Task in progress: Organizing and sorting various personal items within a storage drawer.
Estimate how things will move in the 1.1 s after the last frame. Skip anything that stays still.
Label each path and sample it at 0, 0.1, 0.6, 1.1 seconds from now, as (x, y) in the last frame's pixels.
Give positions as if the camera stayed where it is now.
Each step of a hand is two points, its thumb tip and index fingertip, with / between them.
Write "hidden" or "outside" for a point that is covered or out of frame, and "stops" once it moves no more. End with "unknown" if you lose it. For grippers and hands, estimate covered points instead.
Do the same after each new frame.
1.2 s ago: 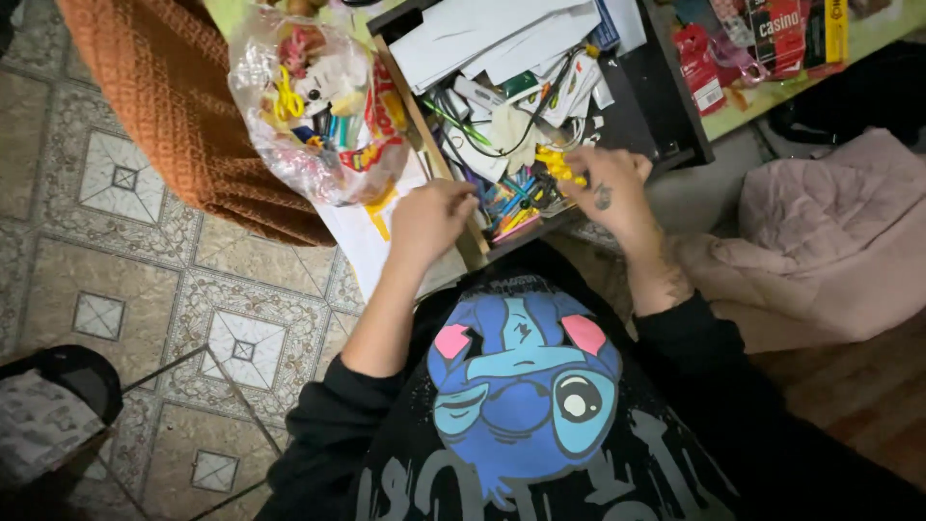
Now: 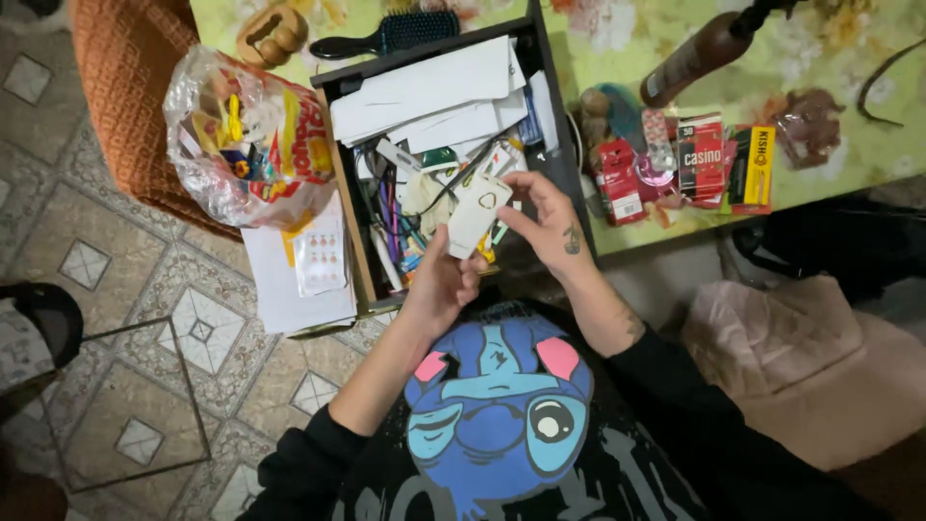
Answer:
white rectangular power bank: (476, 216) (491, 205) (528, 231) (550, 215)
left hand: (435, 222)/(472, 238) (452, 227)/(486, 246) (489, 225)/(518, 227) (506, 244)/(526, 265)
right hand: (498, 211)/(503, 178) (507, 209)/(514, 172) (532, 242)/(545, 211) (574, 200)/(583, 174)

